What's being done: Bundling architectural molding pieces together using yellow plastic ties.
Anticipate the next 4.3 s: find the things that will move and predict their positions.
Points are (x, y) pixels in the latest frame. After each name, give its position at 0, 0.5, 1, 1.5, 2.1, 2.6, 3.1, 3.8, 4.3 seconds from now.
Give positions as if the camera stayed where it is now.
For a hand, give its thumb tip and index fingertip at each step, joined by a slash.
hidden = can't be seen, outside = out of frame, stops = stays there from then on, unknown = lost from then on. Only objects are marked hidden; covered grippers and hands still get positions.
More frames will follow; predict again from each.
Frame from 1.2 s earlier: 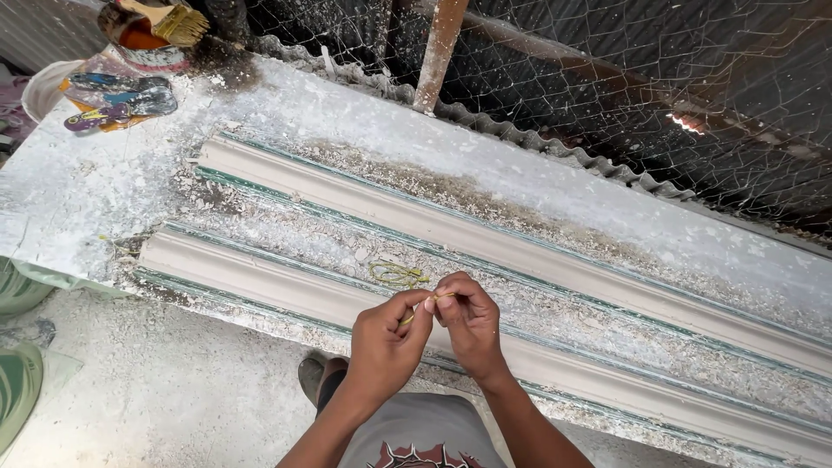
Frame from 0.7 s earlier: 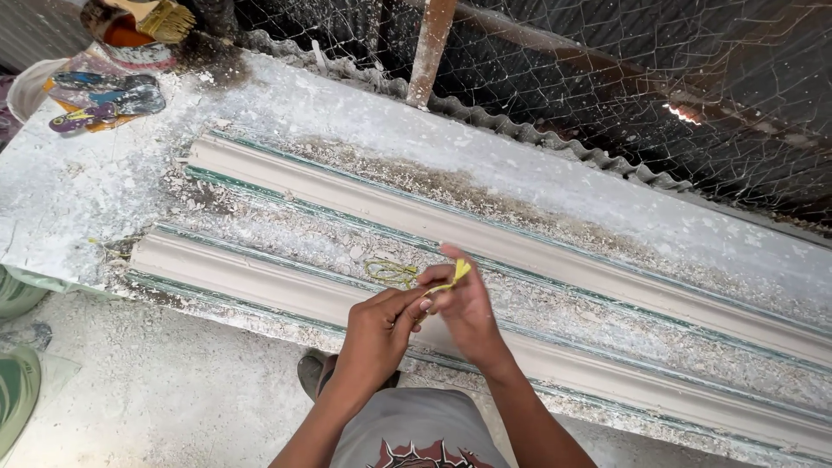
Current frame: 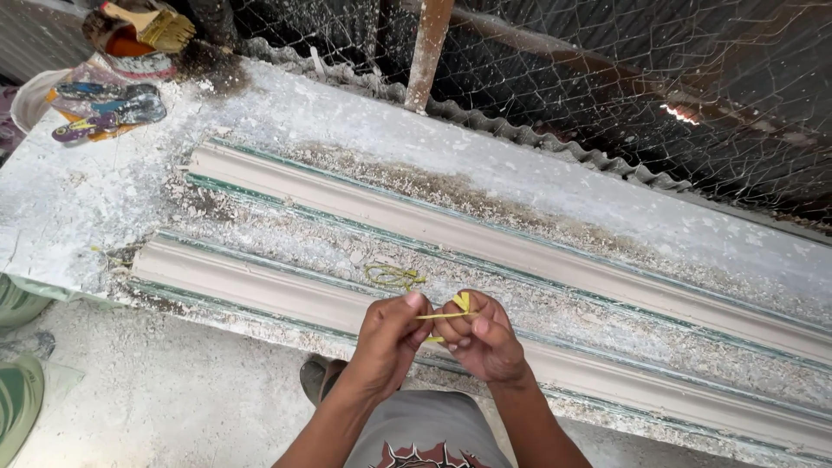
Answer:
yellow plastic tie: (447, 315) (448, 291) (427, 300) (368, 293) (346, 317) (384, 306) (392, 303) (400, 304) hidden
looped yellow plastic ties: (393, 276) (393, 276) (393, 276) (393, 276) (393, 276) (393, 276) (393, 276) (404, 289) (418, 262)
left hand: (420, 299)/(414, 331) (410, 291)/(423, 295) (417, 288)/(425, 288) (328, 284)/(350, 293) (342, 291)/(339, 286) (363, 309)/(365, 318) (376, 282)/(374, 270) (381, 286)/(383, 281) (408, 273)/(419, 262)
right hand: (480, 321)/(481, 327) (478, 289)/(472, 287) (448, 296)/(452, 299) (408, 289)/(415, 291) (363, 334)/(369, 337) (405, 318)/(408, 317) (409, 310)/(412, 312) (419, 310)/(422, 313) (423, 298)/(454, 275)

